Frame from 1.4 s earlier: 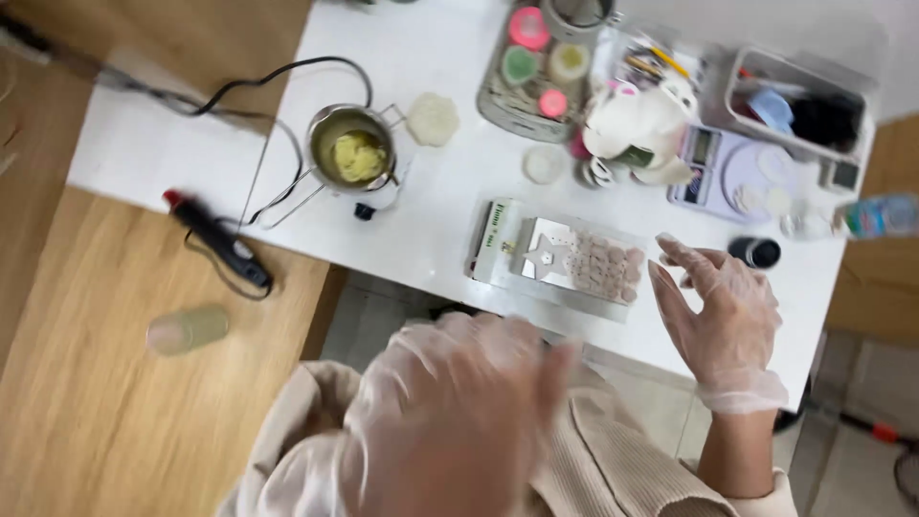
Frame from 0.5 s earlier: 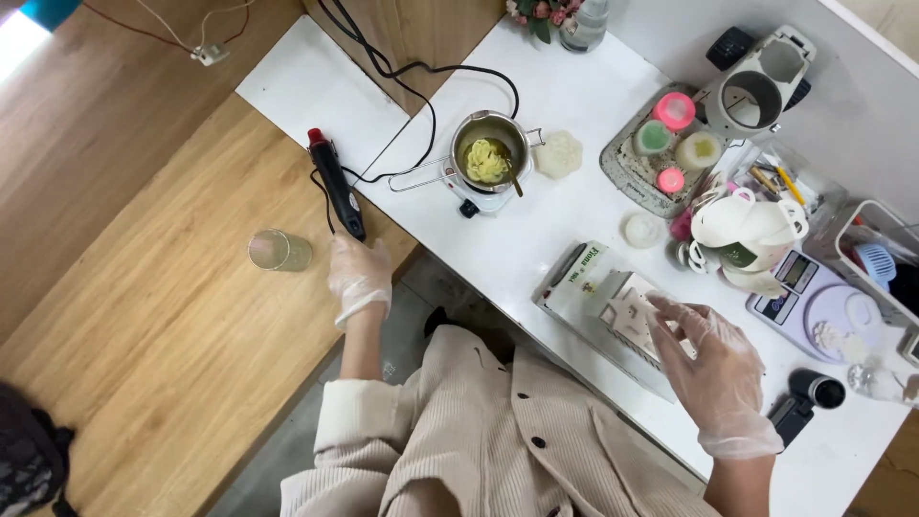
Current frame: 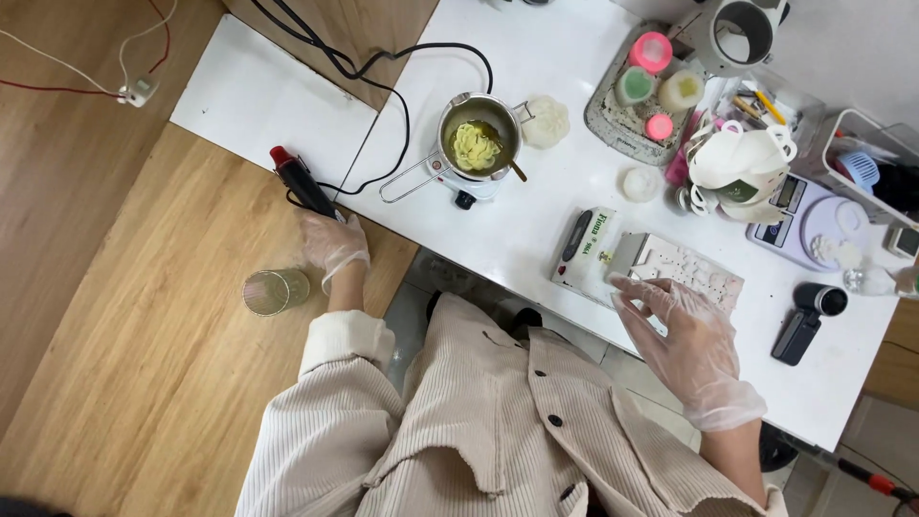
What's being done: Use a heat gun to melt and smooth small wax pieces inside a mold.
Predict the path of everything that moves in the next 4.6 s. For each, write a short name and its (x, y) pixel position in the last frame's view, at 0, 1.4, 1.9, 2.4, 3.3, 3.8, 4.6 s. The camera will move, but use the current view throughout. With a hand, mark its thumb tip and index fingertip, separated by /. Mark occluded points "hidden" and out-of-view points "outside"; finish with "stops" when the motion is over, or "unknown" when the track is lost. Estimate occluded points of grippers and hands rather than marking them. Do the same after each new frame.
black heat gun with red nozzle: (306, 187) (539, 341) (595, 353) (637, 346) (380, 329) (352, 183) (360, 162)
thin brown stirring spoon: (514, 167) (514, 167) (514, 167) (506, 170) (496, 175) (490, 112) (479, 85)
yellow flower-shaped wax lump: (474, 145) (474, 145) (474, 145) (474, 145) (474, 145) (438, 102) (440, 96)
left hand: (352, 217)/(299, 217) (473, 282)/(469, 269) (594, 355)/(602, 357) (541, 306)/(544, 249) (376, 284)/(365, 292) (386, 208)/(377, 199) (394, 194)/(384, 198)
right hand: (620, 308)/(617, 279) (700, 290)/(646, 242) (600, 394)/(597, 315) (630, 379)/(609, 314) (507, 196)/(523, 206) (510, 133)/(519, 137) (499, 94)/(500, 105)

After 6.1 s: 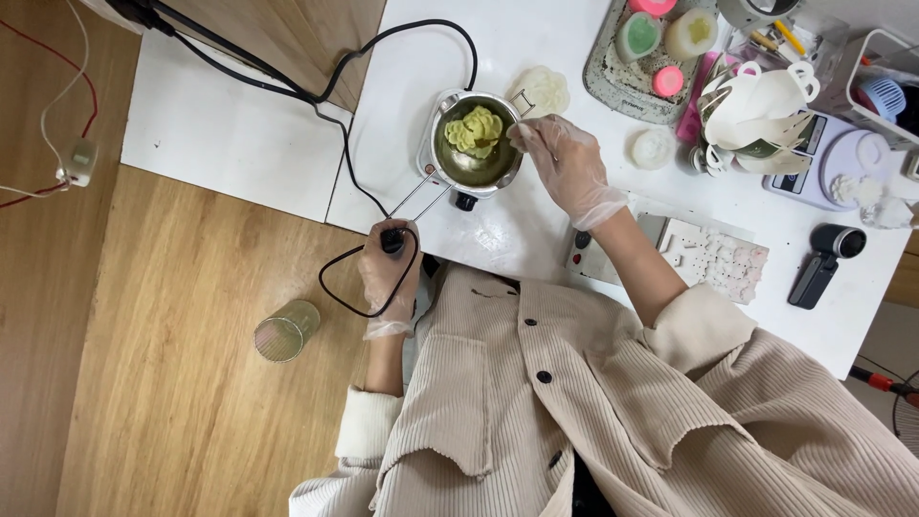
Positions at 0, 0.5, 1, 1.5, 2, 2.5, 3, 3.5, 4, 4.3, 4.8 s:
black heat gun with red nozzle: (392, 241) (391, 239) (383, 239) (371, 236) (406, 250) (408, 226) (407, 218) (409, 225) (416, 224) (418, 221) (417, 230)
steel melting pot with wire handle: (477, 141) (477, 141) (477, 141) (463, 149) (452, 115) (447, 89) (448, 97) stops
small white electric hot plate: (465, 172) (465, 172) (465, 172) (455, 173) (446, 143) (440, 118) (453, 100) stops
yellow flower-shaped wax lump: (472, 132) (470, 153) (466, 151) (459, 159) (446, 124) (440, 100) (500, 88) stops
left hand: (411, 227)/(406, 227) (410, 228)/(404, 226) (404, 225)/(397, 217) (391, 213)/(371, 205) (378, 189)/(361, 180) (374, 165)/(360, 158) (368, 158)/(357, 154) (379, 159)/(361, 143) (388, 155)/(367, 140) (389, 152)/(367, 138) (391, 162)/(368, 145)
right hand: (525, 130)/(521, 132) (536, 129)/(533, 130) (514, 186)/(489, 193) (499, 183)/(477, 189) (480, 151)/(469, 144) (476, 122)/(460, 128) (491, 147)/(475, 141) (506, 143)/(489, 132) (522, 94)/(509, 86) (520, 79)/(504, 70) (519, 75)/(506, 72)

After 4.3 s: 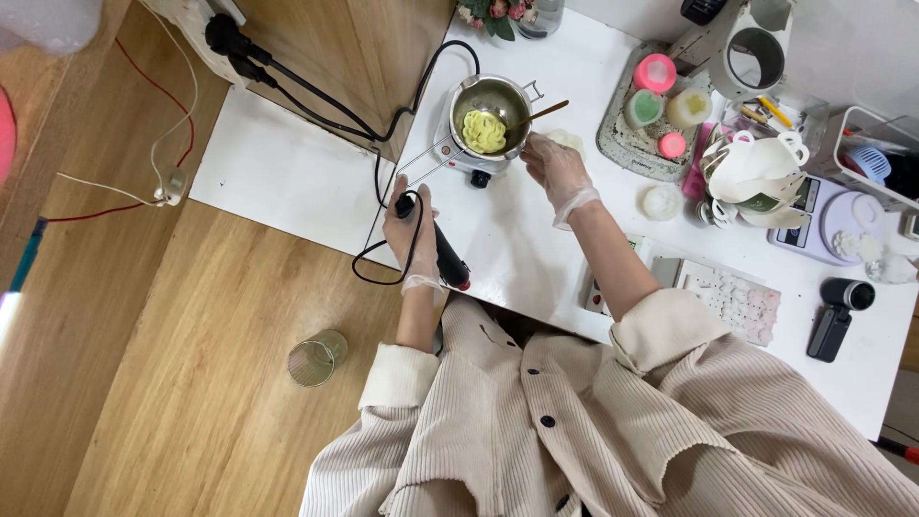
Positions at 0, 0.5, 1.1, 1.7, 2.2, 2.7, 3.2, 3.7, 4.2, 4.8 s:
black heat gun with red nozzle: (442, 251) (441, 258) (518, 307) (567, 296) (569, 300) (568, 260) (590, 218) (585, 208) (617, 205) (631, 204)
left hand: (424, 187)/(405, 178) (425, 195)/(406, 183) (502, 262)/(500, 253) (510, 227)/(540, 222) (496, 242)/(534, 234) (508, 214)/(531, 208) (551, 176)/(565, 175) (562, 175)/(562, 163) (618, 187)/(611, 166) (644, 184)/(629, 167)
right hand: (536, 138)/(523, 134) (536, 136)/(525, 137) (573, 304)/(560, 269) (794, 330)/(789, 309) (699, 264)/(694, 243) (662, 274)/(668, 267) (663, 272)/(669, 269) (671, 268)/(682, 262) (673, 271)/(679, 259) (656, 275)/(666, 265)

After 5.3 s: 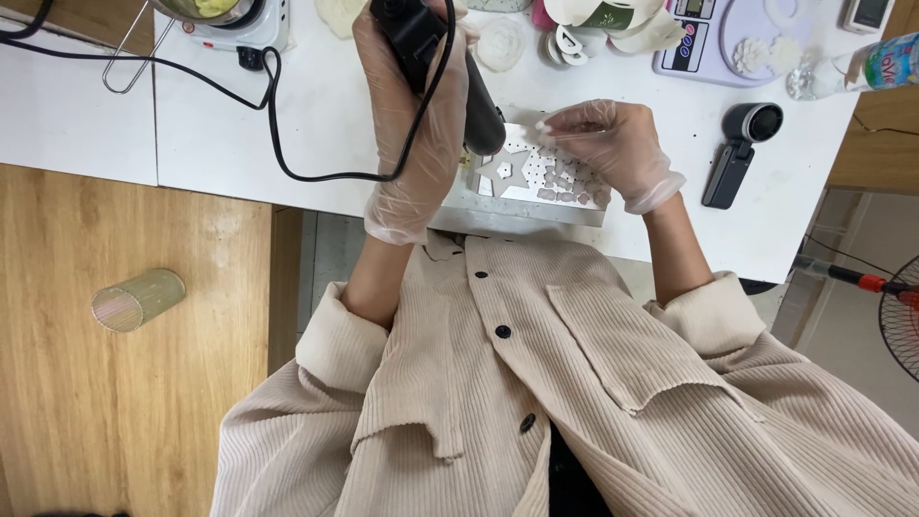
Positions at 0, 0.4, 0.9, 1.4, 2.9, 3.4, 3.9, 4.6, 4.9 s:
black heat gun with red nozzle: (448, 72) (451, 82) (456, 83) (438, 97) (436, 96) (438, 101) (417, 115) (398, 125) (385, 129)
small white wax piece: (543, 128) (543, 116) (532, 127) (501, 131) (494, 135) (493, 133) (489, 138) (518, 107) (524, 116)
left hand: (455, 44)/(429, 19) (457, 52)/(434, 29) (466, 51)/(440, 28) (434, 66)/(412, 40) (441, 68)/(419, 47) (442, 70)/(415, 51) (404, 87)/(391, 64) (373, 101)/(364, 80) (354, 111)/(341, 81)
right hand: (554, 139)/(553, 123) (560, 126)/(559, 106) (552, 133)/(549, 117) (523, 144)/(516, 132) (502, 156)/(505, 135) (500, 151)/(503, 133) (498, 153)/(502, 134) (527, 114)/(527, 106) (567, 135)/(565, 115)

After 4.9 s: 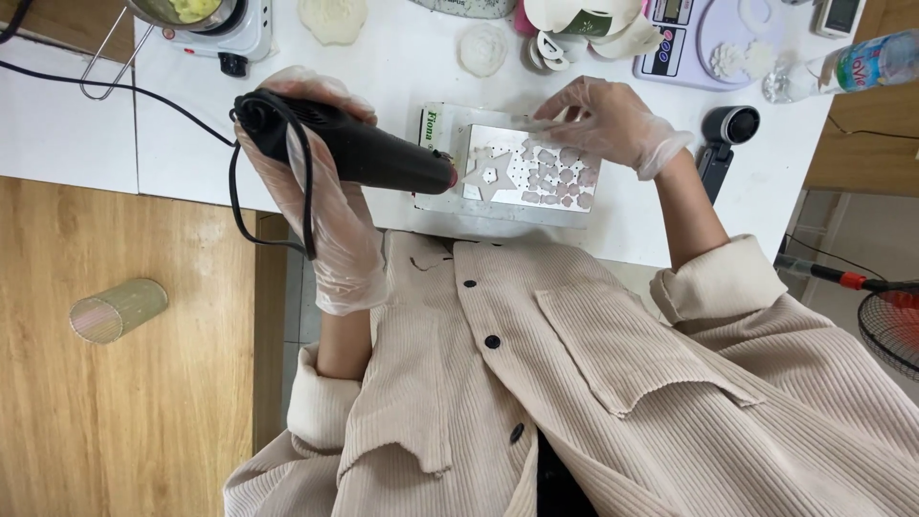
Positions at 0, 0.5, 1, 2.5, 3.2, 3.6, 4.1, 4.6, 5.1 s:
black heat gun with red nozzle: (352, 148) (360, 152) (358, 149) (391, 150) (406, 147) (403, 144) (406, 147) (415, 151) (418, 152)
small white wax piece: (502, 120) (513, 134) (523, 147) (524, 170) (529, 167) (527, 169) (529, 169) (541, 170) (542, 170)
left hand: (318, 132)/(304, 101) (316, 132)/(309, 108) (319, 130)/(307, 102) (355, 128)/(345, 105) (368, 126)/(360, 104) (378, 132)/(345, 98) (386, 135)/(354, 102) (398, 140)/(368, 108) (404, 141)/(372, 110)
right hand: (546, 138)/(543, 118) (536, 173)/(529, 122) (532, 155)/(524, 129) (527, 183)/(526, 162) (533, 187)/(533, 160) (529, 189)/(532, 163) (531, 185)/(534, 162) (542, 186)/(547, 163) (543, 186)/(551, 165)

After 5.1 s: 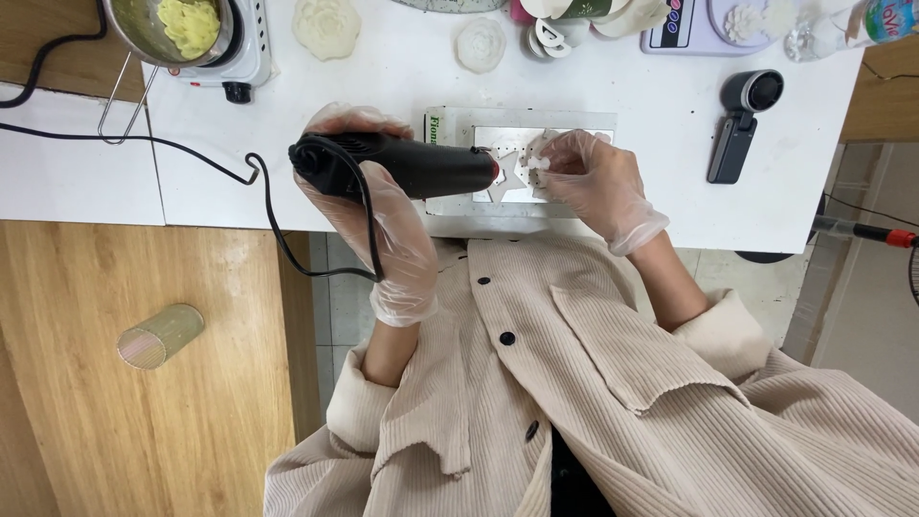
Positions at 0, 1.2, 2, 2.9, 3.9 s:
black heat gun with red nozzle: (398, 167) (394, 168) (387, 175) (344, 196) (347, 197)
small white wax piece: (538, 162) (507, 163) (507, 161) hidden hidden
left hand: (380, 158)/(347, 128) (377, 158)/(341, 129) (366, 165)/(337, 139) (305, 200)/(291, 165) (307, 199)/(295, 164)
right hand: (541, 179)/(548, 155) (515, 177)/(511, 153) (515, 169)/(524, 133) (509, 218)/(523, 201) (509, 211)/(508, 184)

